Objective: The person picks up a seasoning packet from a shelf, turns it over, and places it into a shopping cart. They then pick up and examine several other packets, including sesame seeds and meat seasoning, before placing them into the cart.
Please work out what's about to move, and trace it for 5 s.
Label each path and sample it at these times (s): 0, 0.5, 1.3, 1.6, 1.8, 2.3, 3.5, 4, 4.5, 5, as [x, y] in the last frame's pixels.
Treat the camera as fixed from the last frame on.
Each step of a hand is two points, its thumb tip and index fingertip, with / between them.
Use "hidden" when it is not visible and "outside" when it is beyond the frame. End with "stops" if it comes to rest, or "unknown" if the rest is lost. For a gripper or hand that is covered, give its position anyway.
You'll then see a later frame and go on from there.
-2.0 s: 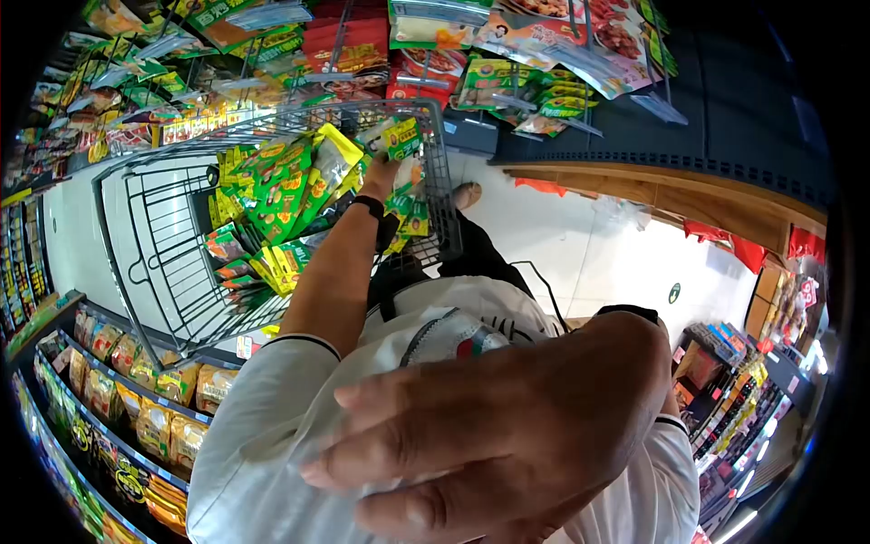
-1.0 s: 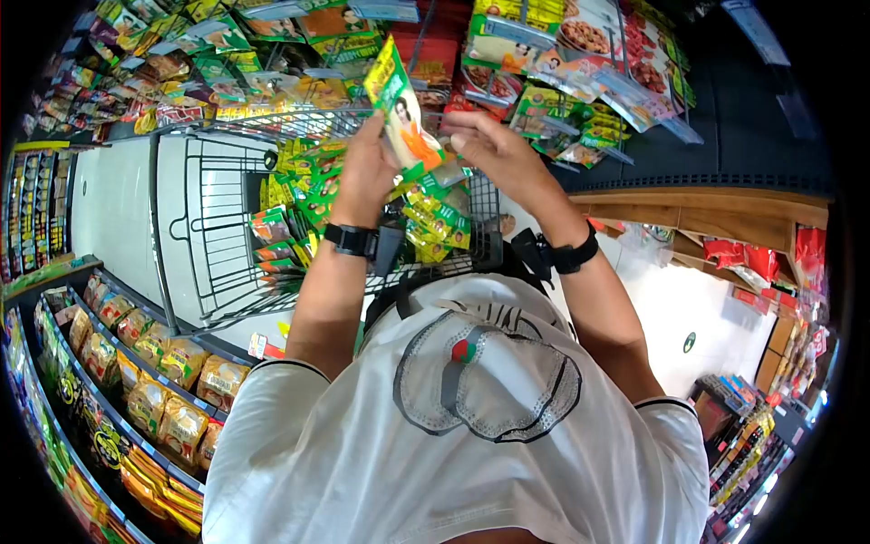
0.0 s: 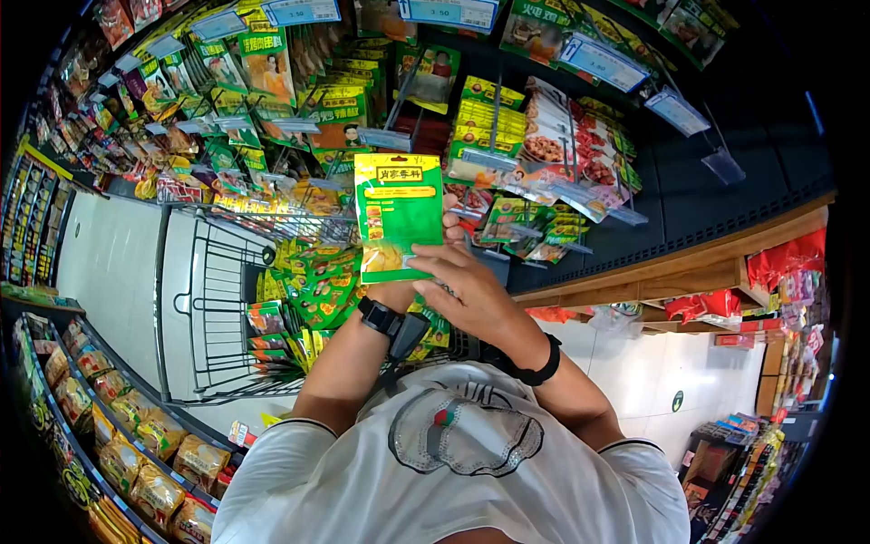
green and yellow white sesame packet: [400, 218] [408, 220] [442, 222] [438, 223] [444, 225] [450, 223] [457, 221] [431, 222] [468, 200] [479, 181]
left hand: [419, 201]/[455, 202] [407, 208]/[442, 207] [437, 226]/[439, 223] [428, 226]/[428, 224] [431, 225]/[433, 224] [420, 221]/[426, 225] [425, 221]/[431, 225] [435, 215]/[456, 216] [458, 190]/[457, 197] [470, 167]/[468, 175]
right hand: [424, 288]/[414, 263] [434, 281]/[431, 249] [457, 226]/[440, 230] [456, 225]/[440, 227] [466, 224]/[447, 225] [480, 230]/[468, 224] [491, 226]/[479, 221] [465, 253]/[453, 234] [500, 199]/[488, 199] [509, 173]/[496, 174]

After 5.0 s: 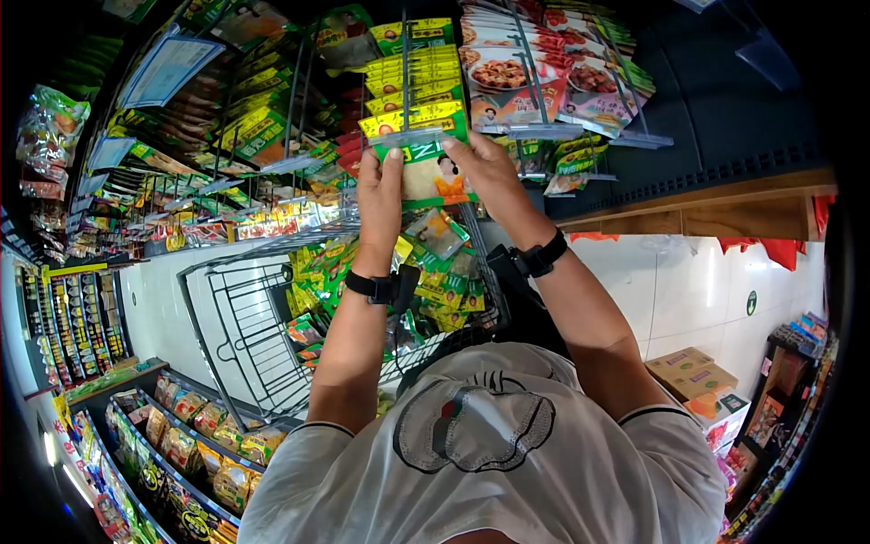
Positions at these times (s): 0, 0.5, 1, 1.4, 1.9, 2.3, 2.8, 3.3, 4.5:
green and yellow white sesame packet: [421, 156] [422, 141] [415, 97] [413, 95] [417, 92] [423, 92] [422, 90] [425, 97] [425, 97]
left hand: [396, 151]/[402, 157] [400, 136]/[400, 142] [401, 82]/[389, 93] [397, 72]/[386, 82] [403, 91]/[362, 72] [408, 84]/[375, 72] [368, 63]/[369, 52] [373, 70]/[378, 62] [358, 196]/[371, 187]
right hand: [446, 139]/[438, 140] [445, 125]/[443, 133] [440, 76]/[454, 70] [435, 75]/[438, 71] [456, 133]/[472, 107] [469, 154]/[477, 132] [474, 176]/[479, 153] [472, 182]/[476, 165] [474, 213]/[469, 210]

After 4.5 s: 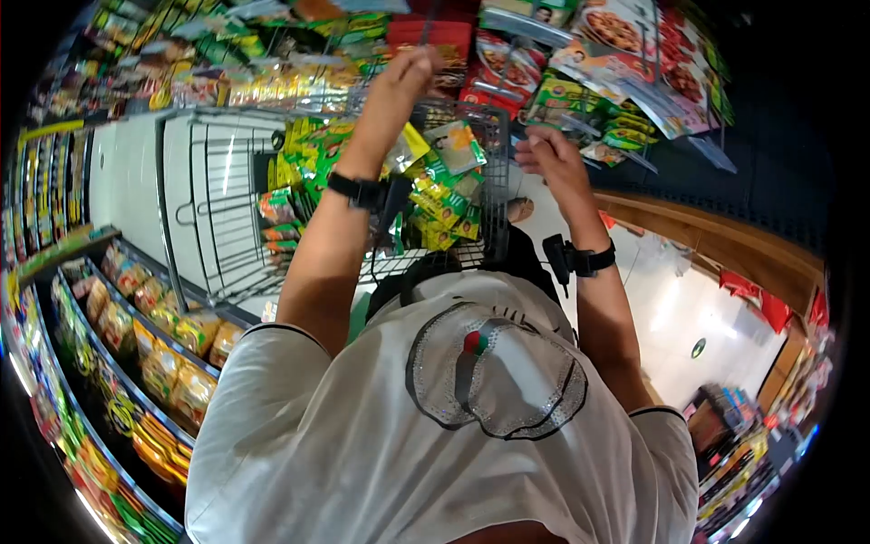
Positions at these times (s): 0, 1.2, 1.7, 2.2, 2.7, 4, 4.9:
green meat stew seasoning pouch: hidden [340, 157] [340, 157] [348, 154] [329, 141] [357, 156] [425, 111]
left hand: [427, 63]/[440, 62] [371, 263]/[372, 255] [345, 181]/[334, 161] [353, 175]/[347, 163] [334, 145]/[343, 150] [272, 122]/[307, 108] [383, 97]/[393, 86]
right hand: [534, 136]/[525, 131] [454, 190]/[451, 191] [469, 191]/[465, 191] [478, 182]/[474, 185] [486, 182]/[480, 185] [394, 143]/[385, 143] [472, 107]/[459, 99]

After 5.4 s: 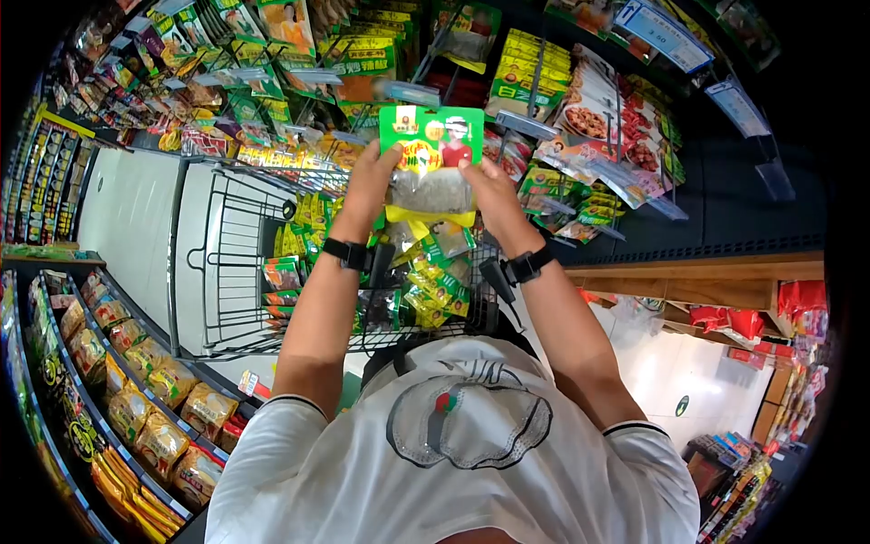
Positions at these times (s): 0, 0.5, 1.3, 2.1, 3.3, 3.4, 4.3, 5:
green meat stew seasoning pouch: [431, 166] [436, 164] [345, 192] [334, 202] [331, 220] [337, 218] [414, 177] [428, 121]
left hand: [400, 147]/[406, 144] [403, 141]/[410, 144] [358, 195]/[385, 193] [371, 193]/[401, 202] [361, 199]/[405, 228] [366, 199]/[409, 227] [373, 171]/[382, 181] [381, 120]/[386, 131]
right hand: [464, 162]/[453, 155] [470, 158]/[459, 151] [373, 249]/[359, 228] [364, 283]/[351, 267] [408, 185]/[408, 196] [413, 184]/[411, 196] [455, 155]/[443, 153] [459, 115]/[448, 110]

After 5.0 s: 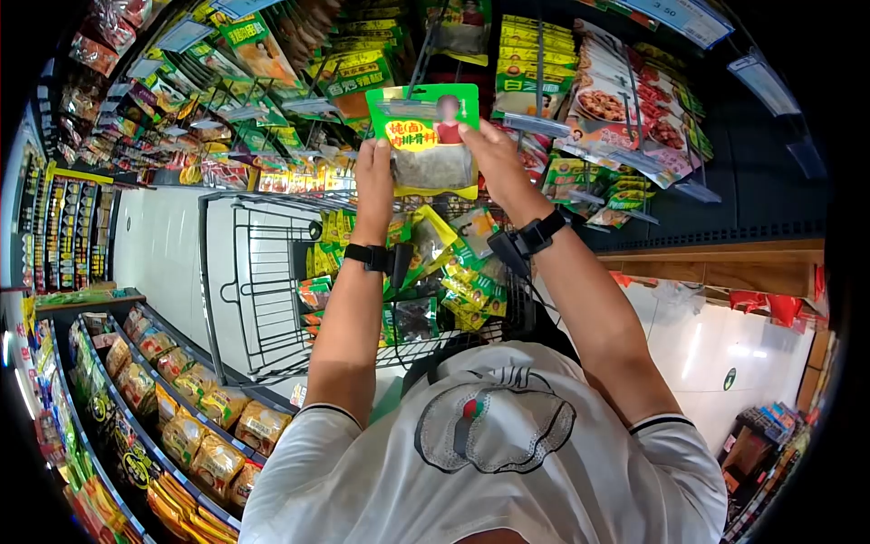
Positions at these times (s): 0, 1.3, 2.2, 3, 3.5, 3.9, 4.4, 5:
green meat stew seasoning pouch: [428, 140] [422, 96] [437, 78] stops
green meat stew seasoning pouch: hidden hidden [380, 242] [383, 248] [399, 288] [421, 285] [442, 255] [444, 243]
left hand: [384, 141]/[392, 150] [395, 109]/[391, 102] [376, 247]/[384, 251] [374, 238]/[380, 238] [384, 273]/[384, 274] [401, 284]/[393, 273] [378, 248]/[414, 231] [408, 253]/[423, 243]
right hand: [463, 123]/[452, 118] [495, 173]/[494, 162] [494, 236]/[485, 236] [494, 241]/[486, 240] [456, 247]/[455, 220] [462, 258]/[463, 257] [485, 232]/[479, 237] [489, 227]/[479, 231]

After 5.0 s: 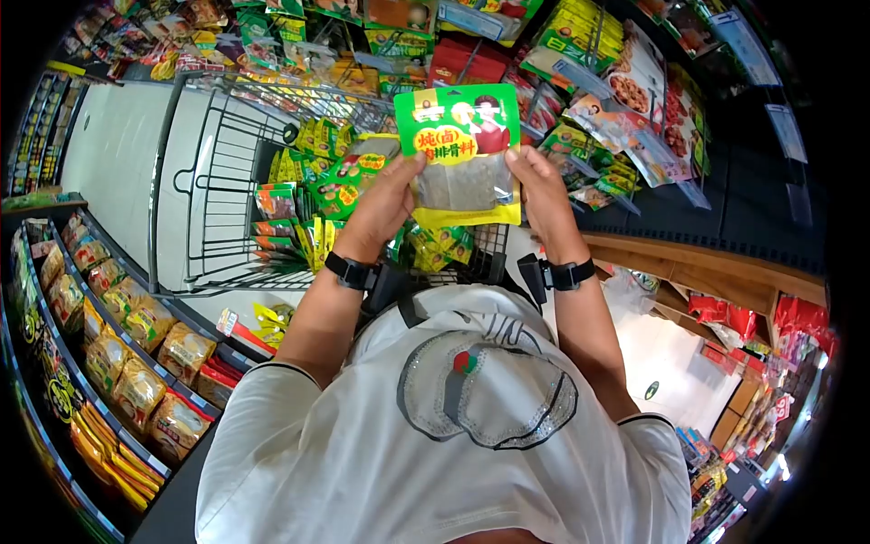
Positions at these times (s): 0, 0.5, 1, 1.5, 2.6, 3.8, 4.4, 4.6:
green meat stew seasoning pouch: [461, 156] [463, 145] [457, 141] [457, 142] [410, 127] [470, 62] [469, 57] [475, 51]
left hand: [420, 156]/[436, 152] [419, 156]/[431, 143] [411, 152]/[421, 147] [418, 153]/[424, 140] [456, 189]/[462, 169] [435, 57]/[431, 63] [437, 54]/[433, 60] [445, 44]/[441, 49]
right hand: [514, 153]/[499, 155] [516, 144]/[502, 144] [508, 141]/[494, 142] [508, 144]/[493, 146] [444, 175]/[425, 161] [517, 68]/[505, 72] [516, 63]/[505, 65] [518, 58]/[509, 61]

